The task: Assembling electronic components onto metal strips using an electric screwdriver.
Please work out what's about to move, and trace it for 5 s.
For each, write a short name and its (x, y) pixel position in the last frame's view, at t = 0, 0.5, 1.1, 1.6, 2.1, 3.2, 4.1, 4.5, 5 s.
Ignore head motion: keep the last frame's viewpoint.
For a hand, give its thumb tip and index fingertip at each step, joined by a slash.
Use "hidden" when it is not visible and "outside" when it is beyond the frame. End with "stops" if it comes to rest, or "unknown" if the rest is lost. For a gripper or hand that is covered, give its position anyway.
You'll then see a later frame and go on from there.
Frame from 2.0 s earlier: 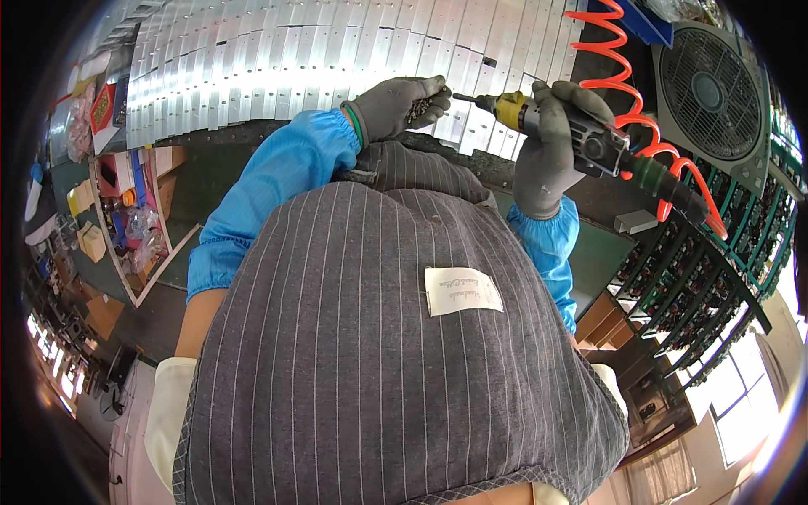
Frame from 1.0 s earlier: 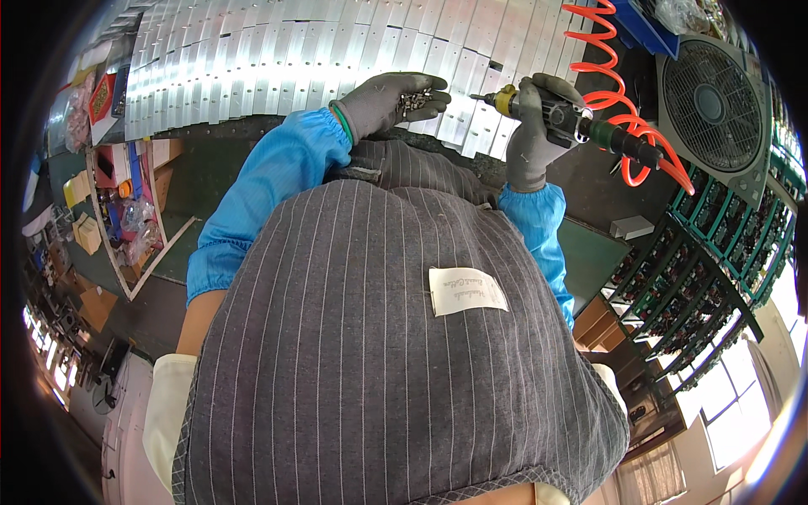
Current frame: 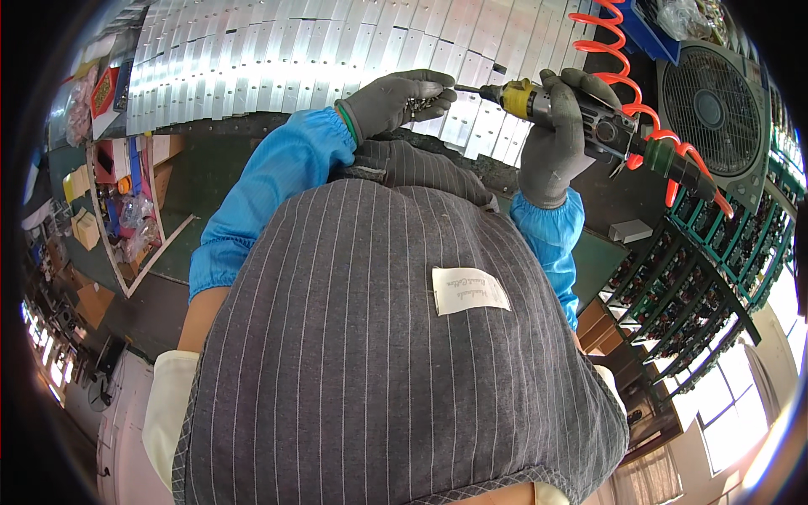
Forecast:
pneumatic screwdriver with yellow collar and orange hose: (591, 125) (591, 125) (584, 131) (566, 116) (541, 109) (579, 106) (522, 91) (548, 94) (564, 89)
handful of small metal screws: (418, 105) (424, 109) (425, 108) (414, 92) (404, 98) (410, 110) (390, 108) (391, 110) (396, 114)
left hand: (437, 85)/(451, 85) (441, 82)/(453, 96) (444, 78)/(455, 93) (423, 71)/(441, 70) (421, 74)/(433, 77) (433, 88)/(444, 98) (400, 86)/(417, 83) (402, 82)/(418, 84) (413, 82)/(426, 100)
right hand: (560, 90)/(575, 78) (559, 90)/(569, 79) (555, 94)/(582, 85) (532, 82)/(548, 76) (497, 78)/(517, 68) (548, 78)/(565, 61) (473, 69)/(494, 56) (498, 64)/(517, 50) (527, 65)/(544, 47)

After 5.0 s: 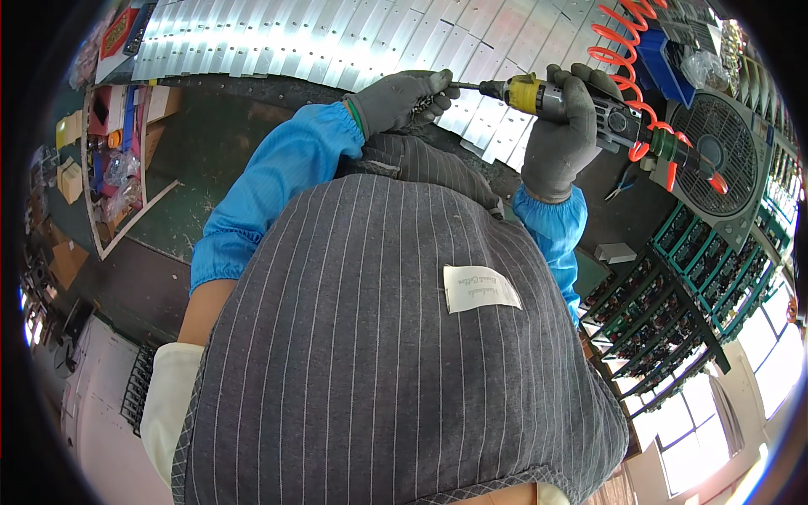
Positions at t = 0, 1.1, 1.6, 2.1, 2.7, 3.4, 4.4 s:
pneumatic screwdriver with yellow collar and orange hose: (598, 116) (546, 95) (587, 102) (554, 82) (527, 77) (565, 93) (508, 61)
handful of small metal screws: (423, 105) (413, 93) (415, 100) (407, 94) (409, 92) (415, 93) (399, 91)
left hand: (448, 77)/(454, 97) (426, 71)/(442, 72) (434, 76)/(444, 85) (419, 73)/(434, 76) (420, 74)/(435, 73) (425, 60)/(436, 75) (408, 70)/(426, 69)
right hand: (571, 87)/(589, 74) (500, 69)/(522, 57) (545, 67)/(568, 58) (514, 56)/(535, 46) (479, 54)/(501, 41) (519, 57)/(545, 43) (459, 44)/(477, 29)

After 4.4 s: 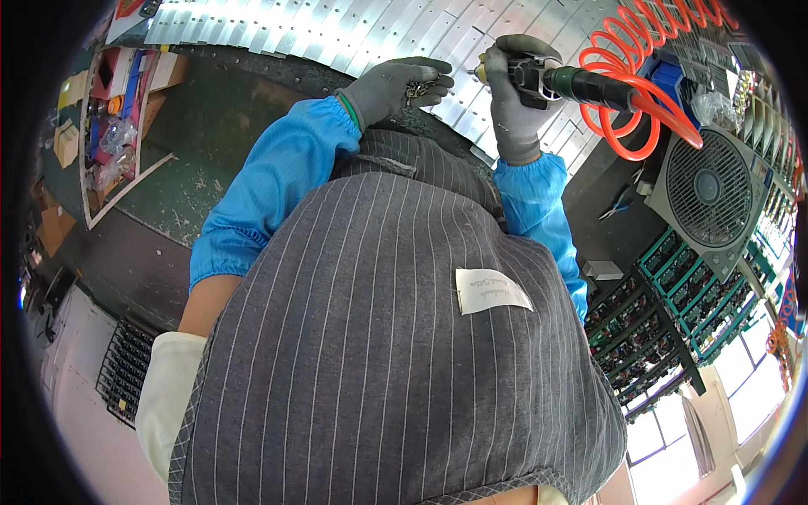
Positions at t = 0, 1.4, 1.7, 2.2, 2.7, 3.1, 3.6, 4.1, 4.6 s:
pneumatic screwdriver with yellow collar and orange hose: (535, 78) (540, 65) (513, 65) (562, 74) (566, 65) (529, 53) (510, 40) (516, 60) (614, 92)
handful of small metal screws: (418, 90) (406, 90) (407, 88) (410, 89) (417, 88) (408, 87) (402, 80) (410, 53) (418, 48)
left hand: (432, 71)/(447, 72) (420, 64)/(432, 67) (424, 66)/(435, 65) (422, 64)/(434, 70) (425, 65)/(439, 76) (417, 65)/(435, 68) (409, 52)/(427, 58) (401, 27)/(432, 33) (427, 29)/(447, 30)
right hand: (491, 54)/(511, 42) (495, 40)/(514, 29) (465, 44)/(485, 30) (511, 40)/(535, 28) (521, 36)/(541, 23) (486, 29)/(503, 17) (458, 27)/(475, 12) (461, 34)/(482, 19) (576, 53)/(605, 43)

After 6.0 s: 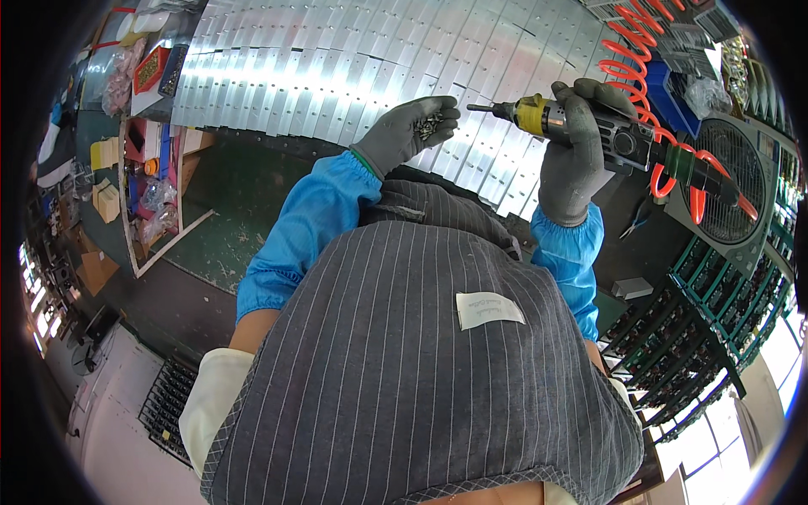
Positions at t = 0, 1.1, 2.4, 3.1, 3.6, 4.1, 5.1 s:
pneumatic screwdriver with yellow collar and orange hose: (606, 138) (454, 20) (530, 88) (429, 168) (424, 167) (570, 98) (612, 129)
handful of small metal screws: (428, 126) (395, 124) hidden hidden hidden hidden (461, 132)
left hand: (434, 100)/(451, 103) (395, 94)/(417, 94) (414, 87)/(432, 88) (399, 91)/(418, 91) (398, 91)/(416, 91) (419, 85)/(439, 88) (473, 106)/(481, 119)
right hand: (579, 107)/(591, 88) (413, 38)/(417, 16) (485, 67)/(509, 52) (412, 159)/(400, 138) (408, 156)/(395, 136) (545, 70)/(561, 52) (594, 103)/(607, 90)

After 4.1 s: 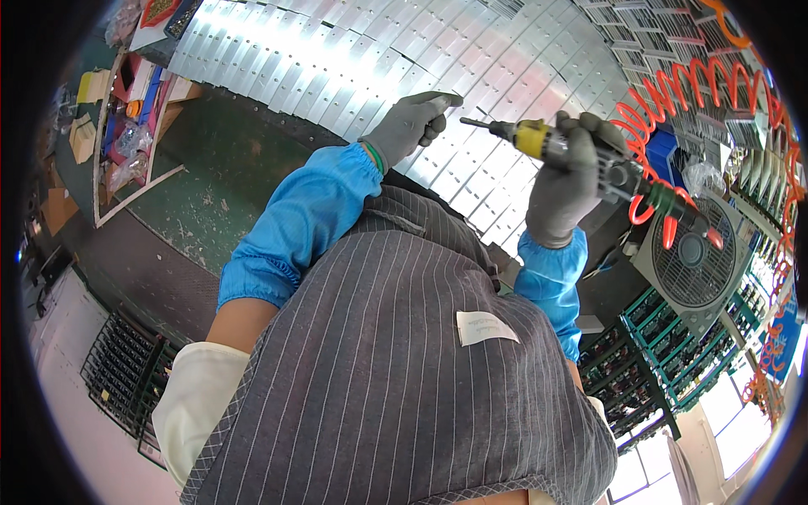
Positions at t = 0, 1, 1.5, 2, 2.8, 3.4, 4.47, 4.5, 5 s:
pneumatic screwdriver with yellow collar and orange hose: (596, 167) (618, 199) (607, 144) (590, 137) (630, 197) (621, 168) (625, 188) (628, 194) (624, 223)
handful of small metal screws: hidden (472, 156) (466, 145) (466, 134) (473, 147) (479, 152) (477, 141) (478, 142) (499, 155)
left hand: (446, 99)/(461, 106) (491, 134)/(494, 149) (484, 124)/(494, 132) (480, 113)/(493, 121) (501, 127)/(498, 146) (500, 136)/(507, 143) (500, 121)/(499, 133) (501, 121)/(498, 135) (519, 132)/(520, 145)
right hand: (583, 133)/(603, 122) (610, 172)/(625, 162) (583, 113)/(600, 109) (557, 103)/(580, 99) (608, 161)/(630, 159) (603, 135)/(617, 132) (603, 151)/(616, 147) (604, 158)/(617, 153) (614, 190)/(633, 187)

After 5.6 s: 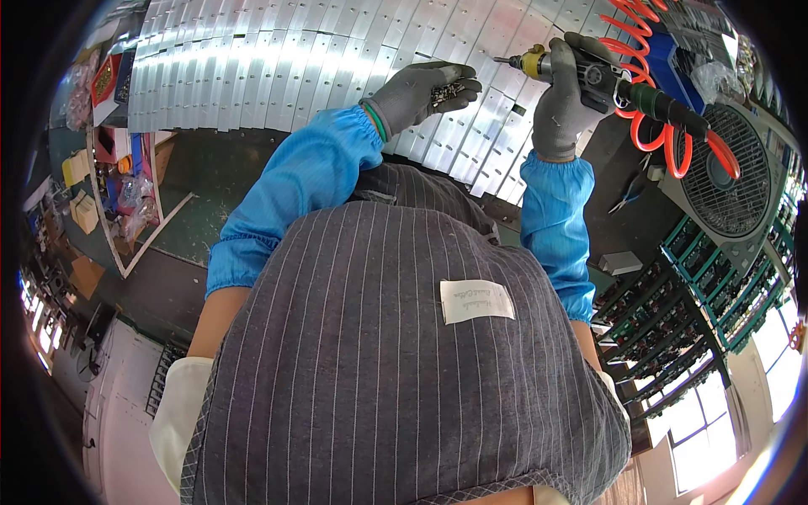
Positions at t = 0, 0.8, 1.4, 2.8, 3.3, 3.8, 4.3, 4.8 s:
pneumatic screwdriver with yellow collar and orange hose: (597, 82) (612, 108) (622, 109) (643, 148) (623, 113) (606, 97) (642, 165) (640, 179)
handful of small metal screws: (446, 92) (447, 90) (462, 97) (469, 107) (468, 111) (462, 104) (468, 107) (478, 117)
left hand: (455, 70)/(471, 75) (458, 60)/(468, 76) (472, 74)/(487, 84) (498, 88)/(503, 101) (487, 94)/(496, 101) (487, 87)/(492, 93) (493, 84)/(501, 95) (504, 92)/(510, 110)
right hand: (561, 47)/(581, 41) (572, 64)/(599, 56) (600, 75)/(615, 69) (623, 115)/(637, 109) (598, 79)/(614, 74) (569, 61)/(586, 53) (621, 126)/(648, 122) (624, 145)/(642, 137)

